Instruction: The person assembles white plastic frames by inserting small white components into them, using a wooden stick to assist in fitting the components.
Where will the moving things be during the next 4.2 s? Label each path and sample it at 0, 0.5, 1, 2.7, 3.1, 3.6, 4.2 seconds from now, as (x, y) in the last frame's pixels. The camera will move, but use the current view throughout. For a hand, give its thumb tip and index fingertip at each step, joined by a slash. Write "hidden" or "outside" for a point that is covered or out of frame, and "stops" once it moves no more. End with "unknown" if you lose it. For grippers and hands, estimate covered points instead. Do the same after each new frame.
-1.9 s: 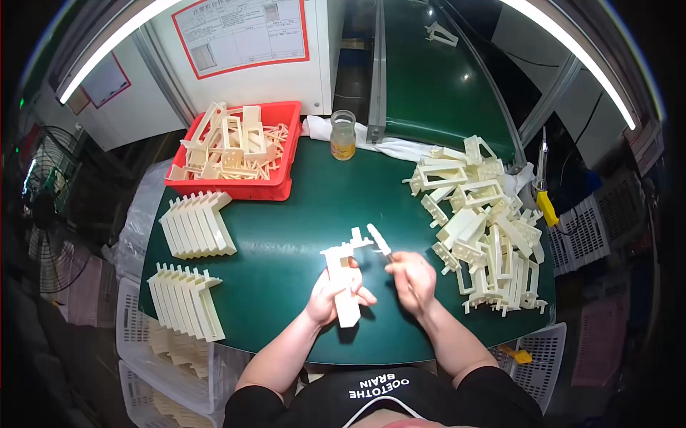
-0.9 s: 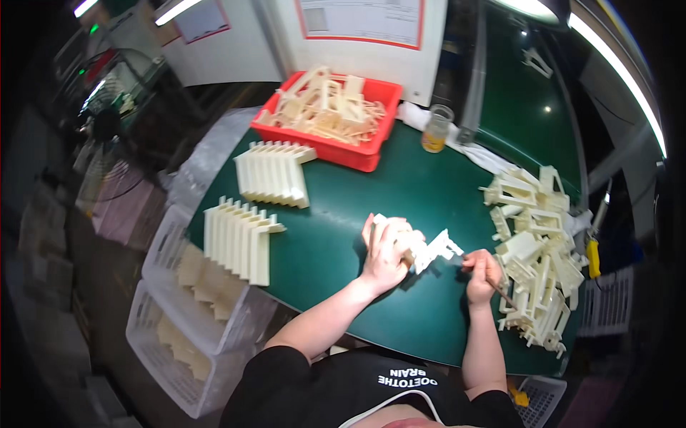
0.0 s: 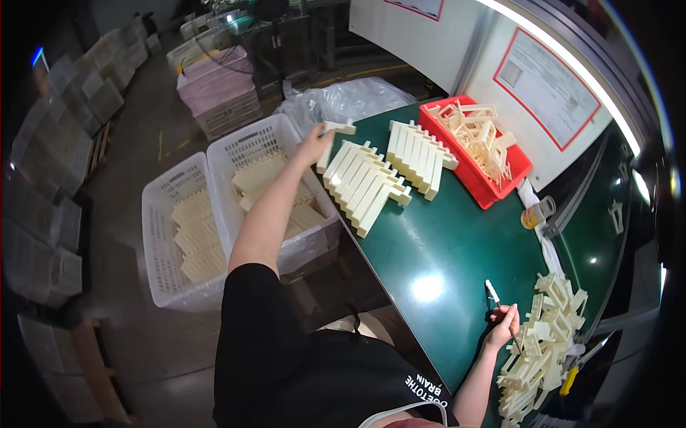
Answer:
wooden stick with white wrapped tip: (504, 316) (522, 344) (512, 366) (463, 307) (477, 316) (474, 326) (469, 328)
white plastic frame: (328, 143) (324, 162) (324, 152) stops
white plastic frame: hidden hidden hidden (390, 236) (463, 113) (469, 131) (469, 131)
white plastic frame: hidden hidden hidden (370, 213) (370, 213) (387, 210) (322, 128)
left hand: (333, 131)/(324, 126) (337, 146)/(335, 129) (424, 293)/(431, 284) (379, 255)/(372, 242) (469, 172)/(467, 165) (380, 229)/(388, 209) (323, 135)/(321, 120)
right hand: (516, 307)/(503, 310) (533, 327)/(536, 320) (526, 348)/(530, 335) (471, 306)/(464, 307) (488, 319)/(480, 318) (485, 326)/(477, 326) (479, 328)/(472, 328)

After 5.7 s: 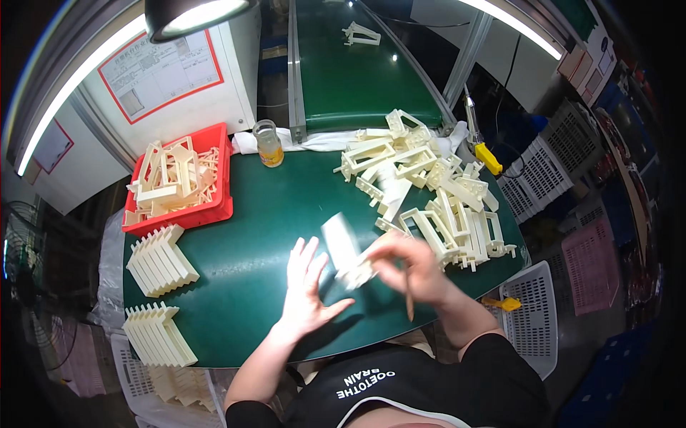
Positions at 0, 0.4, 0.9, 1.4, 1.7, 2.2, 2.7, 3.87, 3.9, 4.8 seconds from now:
wooden stick with white wrapped tip: (407, 280) (358, 235) (356, 260) (351, 273) (349, 272) (351, 283) (354, 279) (349, 263) (350, 264) (357, 266)
white plastic frame: (345, 251) (291, 254) (297, 253) (302, 258) (304, 262) (305, 261) (298, 254) (295, 259) (296, 259) (294, 266)
left hand: (345, 292)/(322, 254) (272, 250)/(298, 237) (279, 250)/(305, 239) (284, 252)/(306, 242) (287, 255)/(310, 245) (288, 253)/(312, 245) (292, 258)/(304, 254) (318, 270)/(291, 254) (317, 270)/(290, 255) (281, 256)/(317, 260)
right hand: (379, 268)/(370, 256) (370, 234)/(350, 223) (356, 253)/(349, 261) (336, 271)/(333, 276) (337, 268)/(334, 275) (337, 275)/(333, 281) (338, 267)/(335, 278) (348, 272)/(338, 271) (348, 273)/(338, 273) (344, 257)/(340, 261)

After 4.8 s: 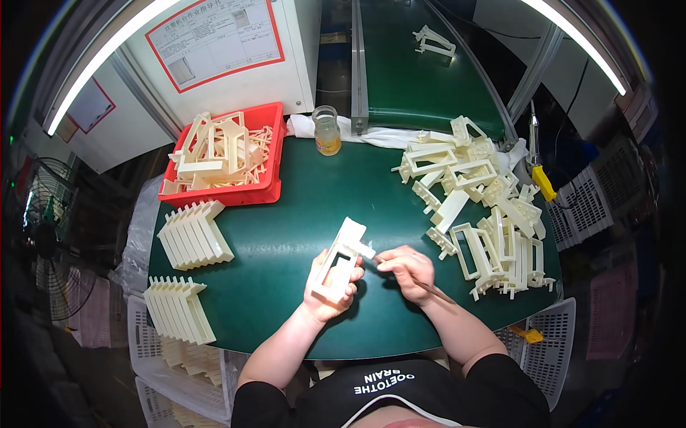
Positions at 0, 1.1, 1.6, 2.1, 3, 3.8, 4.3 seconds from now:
wooden stick with white wrapped tip: (402, 274) (419, 251) (414, 248) (399, 250) (412, 253) (418, 242) (421, 253)
white plastic frame: (339, 264) (343, 259) (218, 223) (165, 249) stops
white plastic frame: (448, 213) (448, 213) (448, 213) (448, 213) (397, 239) (347, 249) (345, 254)
left hand: (325, 250)/(361, 260) (341, 267)/(335, 244) (222, 225)/(206, 204) (162, 244)/(162, 249) (372, 274)/(366, 236) (329, 240)/(363, 235) (331, 241)/(363, 235)
right hand: (391, 263)/(386, 265) (433, 248)/(412, 251) (418, 235)/(406, 245) (397, 238)/(390, 243) (398, 270)/(401, 267) (435, 235)/(406, 231) (439, 246)/(421, 254)

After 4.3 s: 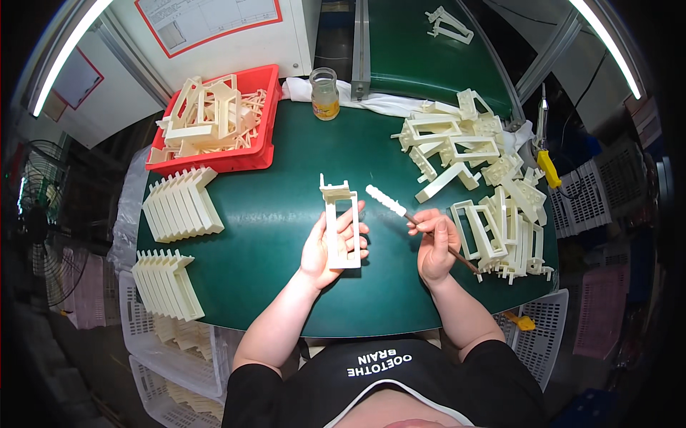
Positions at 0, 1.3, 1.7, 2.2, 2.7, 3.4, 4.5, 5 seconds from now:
wooden stick with white wrapped tip: (422, 229) (408, 250) (394, 265) (422, 248) (403, 247) (395, 258) (392, 219) (397, 154)
white plastic frame: (341, 225) (360, 235) (327, 216) (369, 217) (360, 212) (301, 274) hidden hidden
white plastic frame: (431, 128) (431, 128) (431, 128) (431, 128) (431, 128) (431, 128) (431, 128) (389, 155)
left hand: (326, 211)/(361, 205) (338, 218)/(363, 217) (320, 215)/(338, 219) (380, 231)/(349, 202) (379, 229)/(347, 204) (290, 280)/(276, 252) (324, 249)/(330, 228) (347, 223)/(339, 198)
right hand: (442, 222)/(422, 229) (393, 244)/(389, 246) (382, 247)/(379, 260) (423, 248)/(411, 246) (410, 246)/(396, 243) (395, 241)/(391, 258) (376, 219)/(370, 211) (388, 178)/(385, 143)

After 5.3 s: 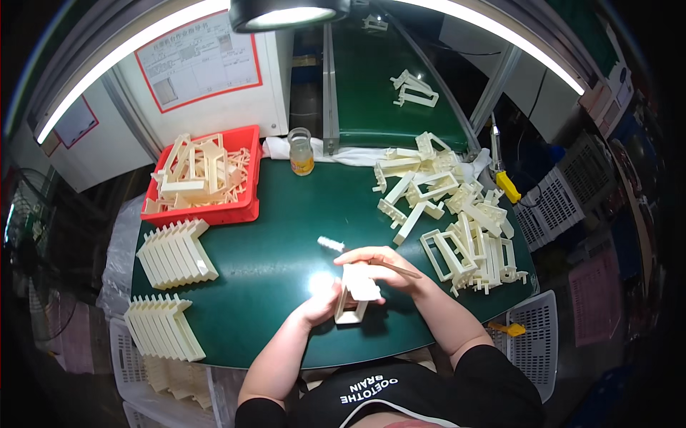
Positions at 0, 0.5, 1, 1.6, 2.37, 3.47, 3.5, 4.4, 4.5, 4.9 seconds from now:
wooden stick with white wrapped tip: (370, 259) (385, 247) (377, 285) (378, 273) (386, 263) (401, 247) (401, 250) (367, 274) (367, 266) (382, 123)
white plastic frame: (356, 292) (325, 271) (323, 269) (339, 271) (341, 264) (318, 255) (323, 255) (134, 340) (136, 324) hidden
left hand: (332, 276)/(371, 282) (305, 251)/(336, 245) (306, 252)/(333, 243) (321, 253)/(342, 249) (348, 260)/(330, 245) (335, 266)/(330, 245) (336, 270)/(336, 253) (129, 329)/(126, 329) (128, 324)/(116, 317) (352, 286)/(355, 272)
right hand: (359, 270)/(341, 259) (398, 245)/(376, 238) (354, 278)/(354, 289) (364, 261)/(360, 265) (388, 258)/(376, 256) (402, 236)/(393, 245) (403, 241)/(392, 251) (363, 260)/(360, 274) (351, 259)/(347, 264) (372, 129)/(371, 119)

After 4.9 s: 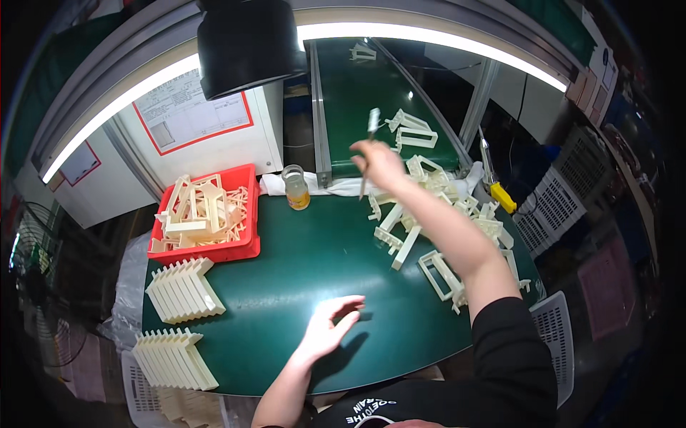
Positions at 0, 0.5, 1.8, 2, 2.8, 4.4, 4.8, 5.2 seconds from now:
wooden stick with white wrapped tip: (368, 153) (420, 140) (385, 298) (380, 325) (365, 307) (381, 305) (427, 160) (413, 179)
white plastic frame: (416, 138) (406, 145) (336, 298) (327, 296) (333, 302) (163, 296) (155, 300) (155, 300)
left hand: (352, 314)/(354, 301) (349, 300)/(353, 294) (322, 291)/(350, 285) (314, 290)/(339, 282) (345, 304)/(333, 289) (147, 302)/(136, 294) (344, 338)/(348, 314) (355, 308)/(359, 295)
right hand: (358, 161)/(357, 150) (425, 148)/(422, 143) (374, 288)/(367, 296) (355, 315)/(355, 324) (353, 301)/(352, 298) (356, 303)/(353, 304) (422, 167)/(421, 154) (415, 184)/(412, 176)

